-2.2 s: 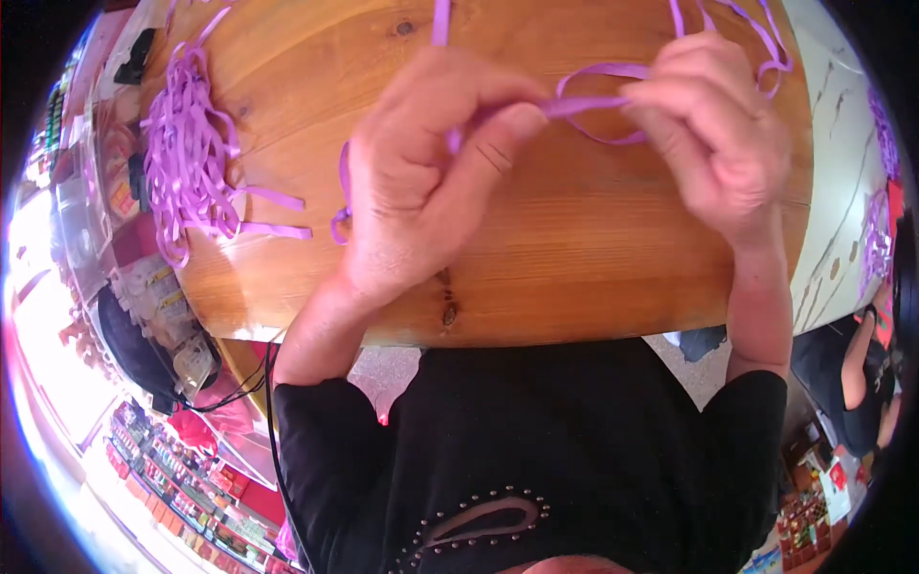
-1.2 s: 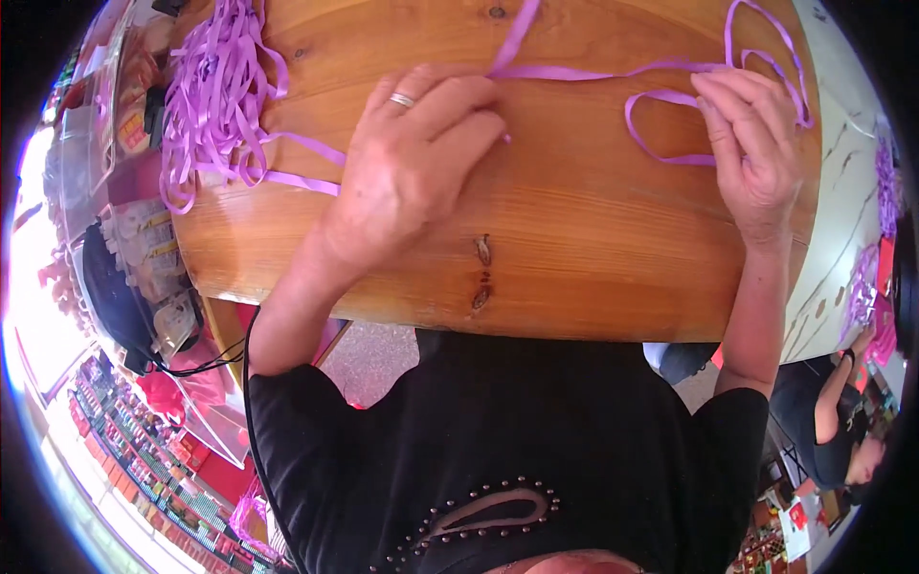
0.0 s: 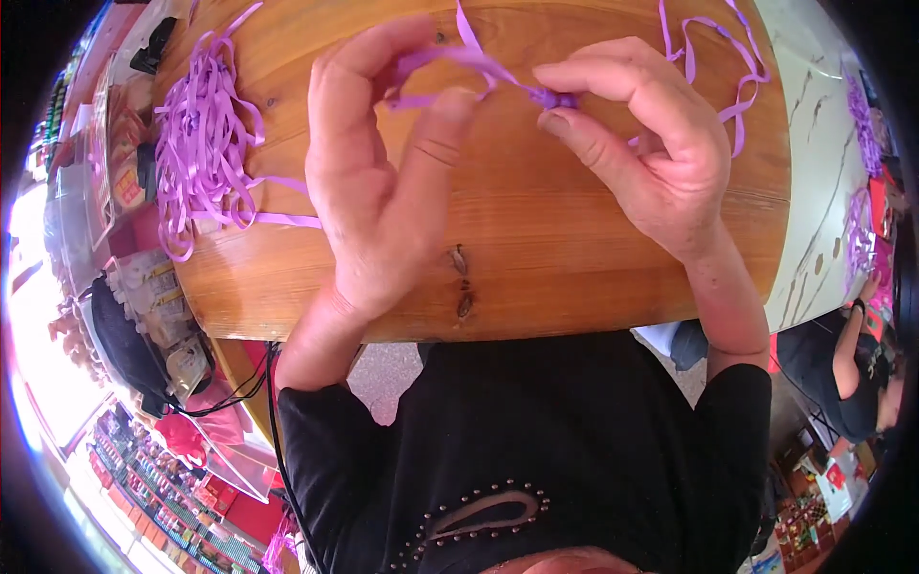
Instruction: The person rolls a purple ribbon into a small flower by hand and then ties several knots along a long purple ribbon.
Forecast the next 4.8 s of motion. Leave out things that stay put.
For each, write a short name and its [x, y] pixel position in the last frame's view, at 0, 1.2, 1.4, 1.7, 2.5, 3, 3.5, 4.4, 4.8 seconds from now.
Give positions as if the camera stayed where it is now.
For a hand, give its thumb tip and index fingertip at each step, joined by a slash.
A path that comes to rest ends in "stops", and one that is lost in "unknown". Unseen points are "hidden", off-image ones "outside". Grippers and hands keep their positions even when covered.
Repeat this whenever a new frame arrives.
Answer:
purple ribbon with clasp: [503, 75] [535, 100] [554, 94] [548, 123] [520, 91] [538, 23] [497, 31] [518, 160] [535, 152]
left hand: [455, 86]/[437, 30] [376, 93]/[367, 6] [543, 97]/[561, 18] [546, 141]/[568, 106] [394, 115]/[393, 100] [177, 146]/[174, 140] [151, 186]/[162, 171] [234, 87]/[334, 68] [416, 69]/[476, 52]
right hand: [562, 119]/[552, 67] [592, 121]/[598, 64] [597, 127]/[610, 60] [606, 127]/[608, 71] [656, 110]/[656, 81] [830, 134]/[829, 117] [849, 146]/[843, 125] [788, 86]/[774, 49] [605, 102]/[595, 53]

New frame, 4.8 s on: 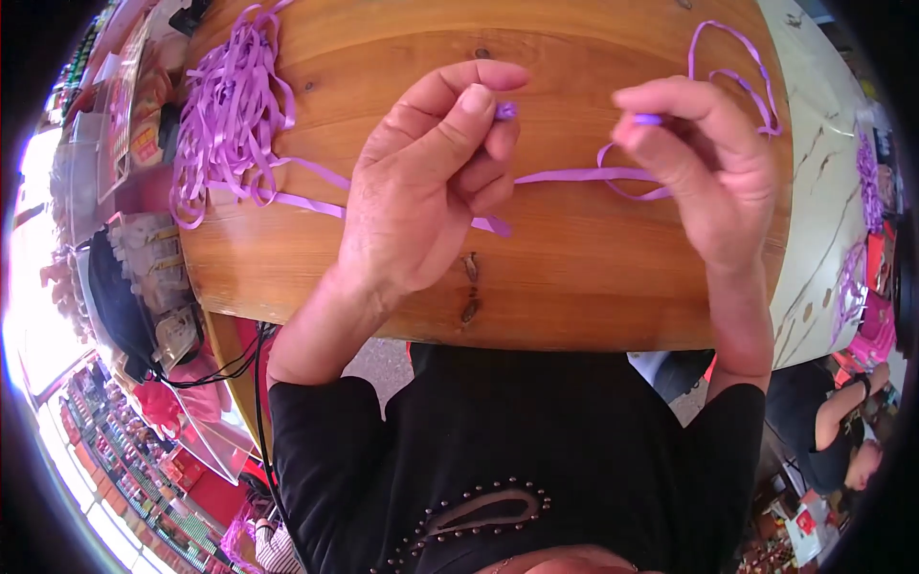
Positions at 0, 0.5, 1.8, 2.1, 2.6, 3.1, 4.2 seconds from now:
purple ribbon with clasp: [560, 177] [570, 141] [563, 132] [563, 134] [563, 146] [560, 134] [572, 137]
left hand: [468, 86]/[520, 78] [532, 115]/[539, 74] [532, 138]/[533, 117] [538, 144]/[541, 126] [541, 159]/[545, 147] [543, 162]/[547, 158] [565, 181]/[562, 170]
right hand: [627, 141]/[625, 96] [568, 157]/[559, 122] [594, 145]/[575, 111] [590, 148]/[576, 118] [583, 157]/[572, 129] [586, 165]/[572, 136] [594, 193]/[587, 154]

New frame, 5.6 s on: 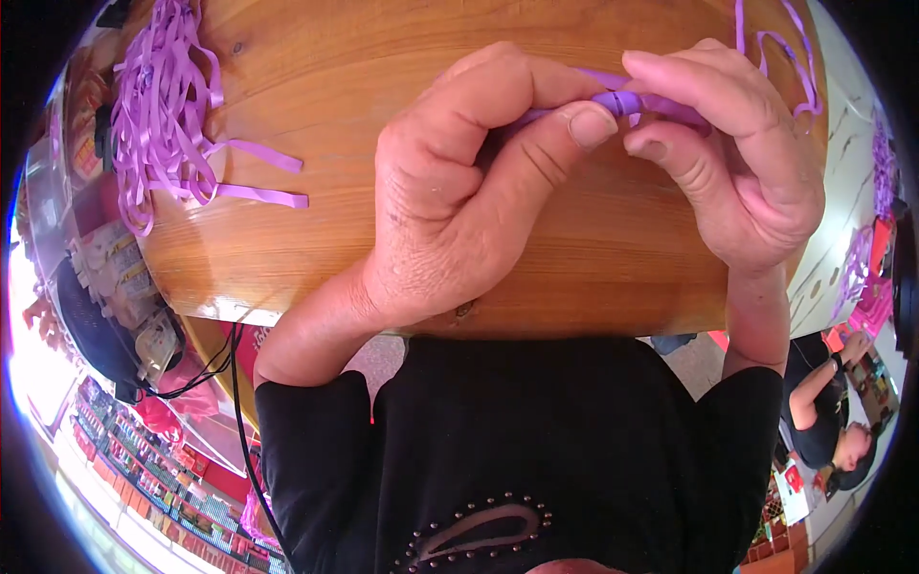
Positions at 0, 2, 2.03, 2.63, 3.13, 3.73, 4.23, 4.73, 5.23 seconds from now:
purple ribbon with clasp: [620, 100] [604, 95] [604, 96] [601, 68] [602, 68] [602, 63] [618, 68] [612, 117] [651, 56]
left hand: [575, 122]/[593, 98] [599, 148]/[598, 122] [598, 149]/[595, 123] [617, 174]/[622, 144] [597, 156]/[596, 137] [572, 158]/[591, 121] [552, 194]/[605, 167] [560, 130]/[572, 101] [508, 61]/[511, 50]
right hand: [633, 145]/[633, 68] [673, 129]/[658, 104] [667, 122]/[652, 102] [637, 158]/[638, 96] [631, 155]/[632, 89] [619, 182]/[626, 118] [619, 198]/[637, 198] [708, 94]/[657, 131] [840, 78]/[812, 64]

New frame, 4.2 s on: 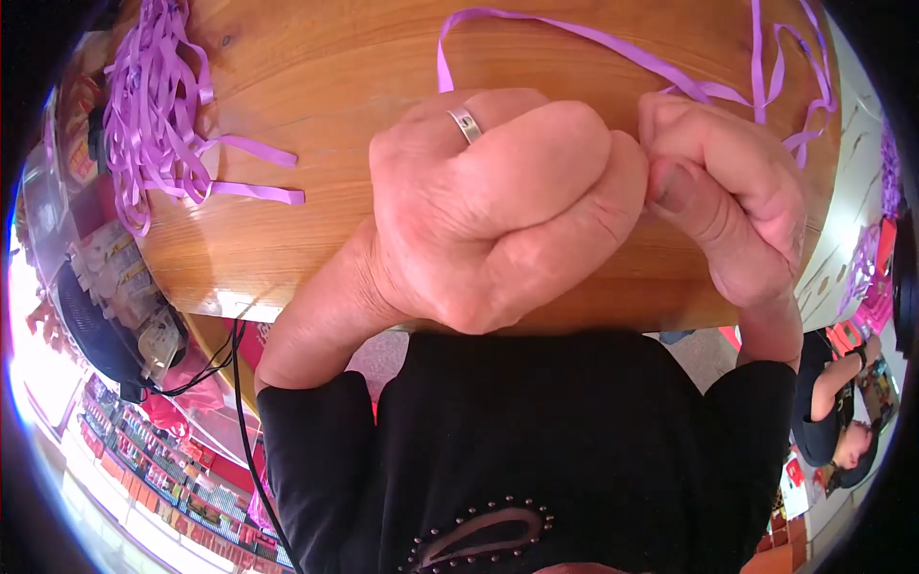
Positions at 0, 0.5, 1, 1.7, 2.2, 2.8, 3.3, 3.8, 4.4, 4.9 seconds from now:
purple ribbon with clasp: [632, 55] [627, 105] [668, 43] [795, 72] stops
purple ribbon with clasp: hidden hidden hidden hidden hidden hidden [574, 49] [565, 59] [400, 32] [459, 55]
left hand: [563, 189]/[622, 163] [572, 121]/[586, 89] [516, 45]/[519, 33] [456, 3]/outside [151, 38]/[147, 35] [96, 99]/[95, 98] [668, 261]/[732, 239] [418, 90]/[403, 67] [652, 77]/[702, 11] [708, 117]/[711, 101]
right hand: [638, 199]/[654, 195] [734, 89]/[675, 124] unknown

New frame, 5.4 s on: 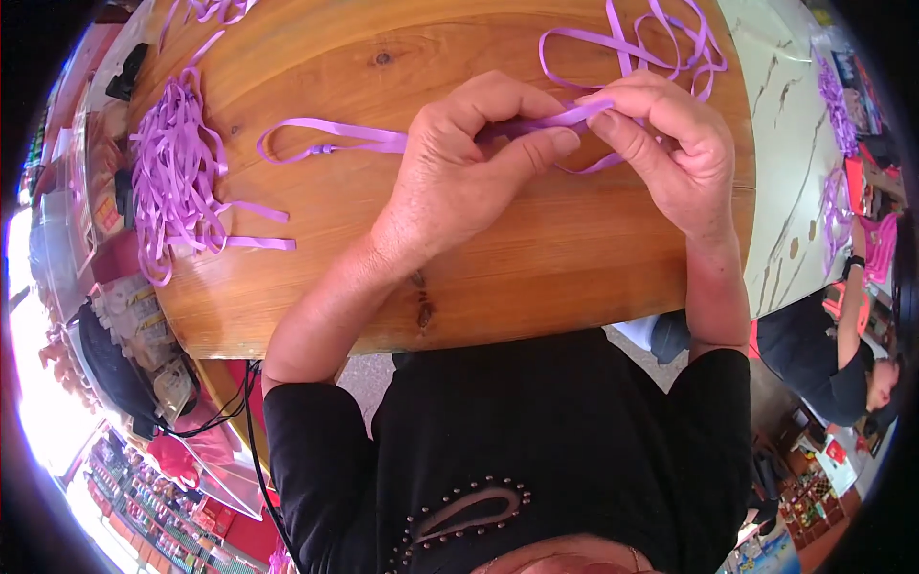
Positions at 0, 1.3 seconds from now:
left hand: [562, 138]/[561, 122] [551, 166]/[555, 155]
right hand: [600, 125]/[590, 104] [602, 188]/[586, 131]

